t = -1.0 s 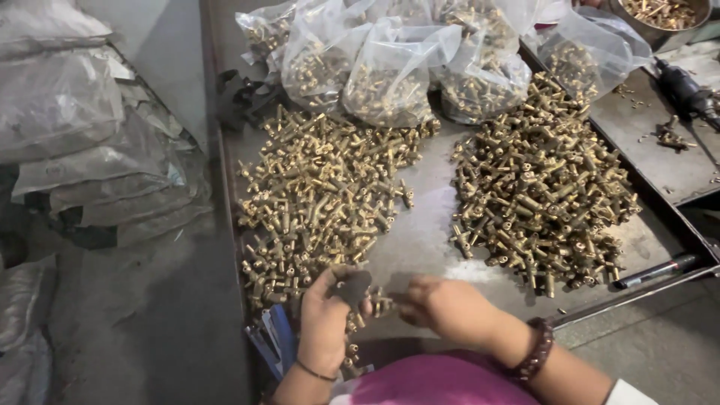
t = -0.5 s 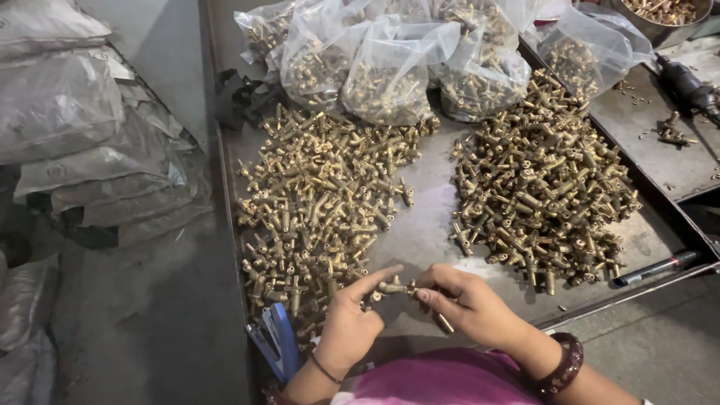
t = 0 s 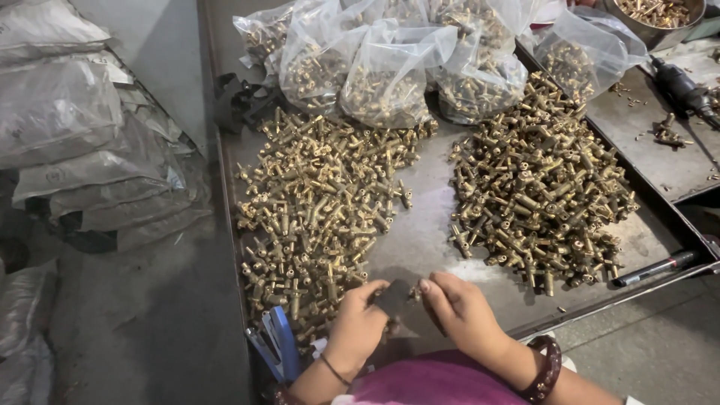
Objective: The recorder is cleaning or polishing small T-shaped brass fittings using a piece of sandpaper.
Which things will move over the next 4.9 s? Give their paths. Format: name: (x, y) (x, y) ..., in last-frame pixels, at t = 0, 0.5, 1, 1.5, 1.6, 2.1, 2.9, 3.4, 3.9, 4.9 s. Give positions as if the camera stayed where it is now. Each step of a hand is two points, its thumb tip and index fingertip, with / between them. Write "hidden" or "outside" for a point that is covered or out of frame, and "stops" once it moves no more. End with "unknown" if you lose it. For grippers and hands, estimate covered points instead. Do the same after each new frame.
dark sandpaper piece: (393, 297) (387, 299) (336, 275) (370, 299) (386, 307) (392, 310) (387, 299) (388, 274) (544, 297) (390, 229)
T-shaped brass fitting: hidden hidden (373, 294) (411, 271) (404, 284) (402, 291) (405, 285) hidden hidden hidden
handful of brass fittings: hidden hidden (349, 304) (377, 320) (388, 331) (391, 328) (395, 324) (409, 292) (482, 280) (626, 256)
left hand: (395, 300)/(403, 295) (390, 304)/(400, 277) (345, 274)/(357, 263) (370, 301)/(376, 269) (390, 305)/(392, 272) (401, 307)/(401, 279) (389, 303)/(400, 280) (397, 277)/(407, 265) (552, 294)/(538, 247) (380, 228)/(383, 216)
right hand: (425, 286)/(431, 302) (421, 286)/(432, 295) (401, 287)/(411, 292) (424, 272)/(431, 272) (423, 276)/(429, 278) (425, 276)/(429, 302) (423, 287)/(432, 297) (449, 258)/(420, 261) (525, 265)/(507, 251) (615, 253)/(626, 245)

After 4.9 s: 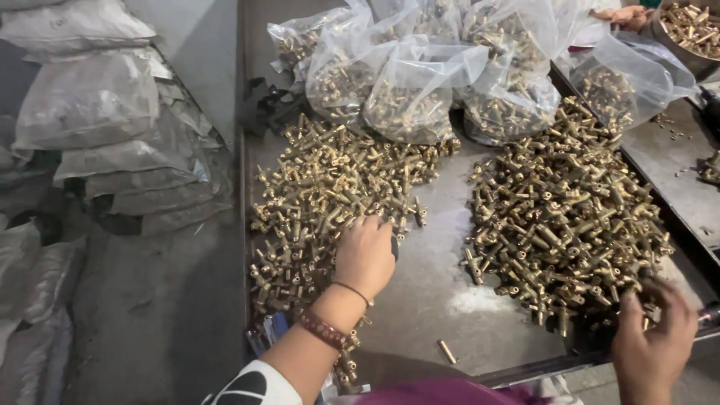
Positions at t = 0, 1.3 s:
dark sandpaper piece: (395, 247) (469, 319)
left hand: (385, 246)/(389, 233) (471, 317)/(481, 328)
right hand: (633, 301)/(647, 294) (480, 346)/(472, 336)

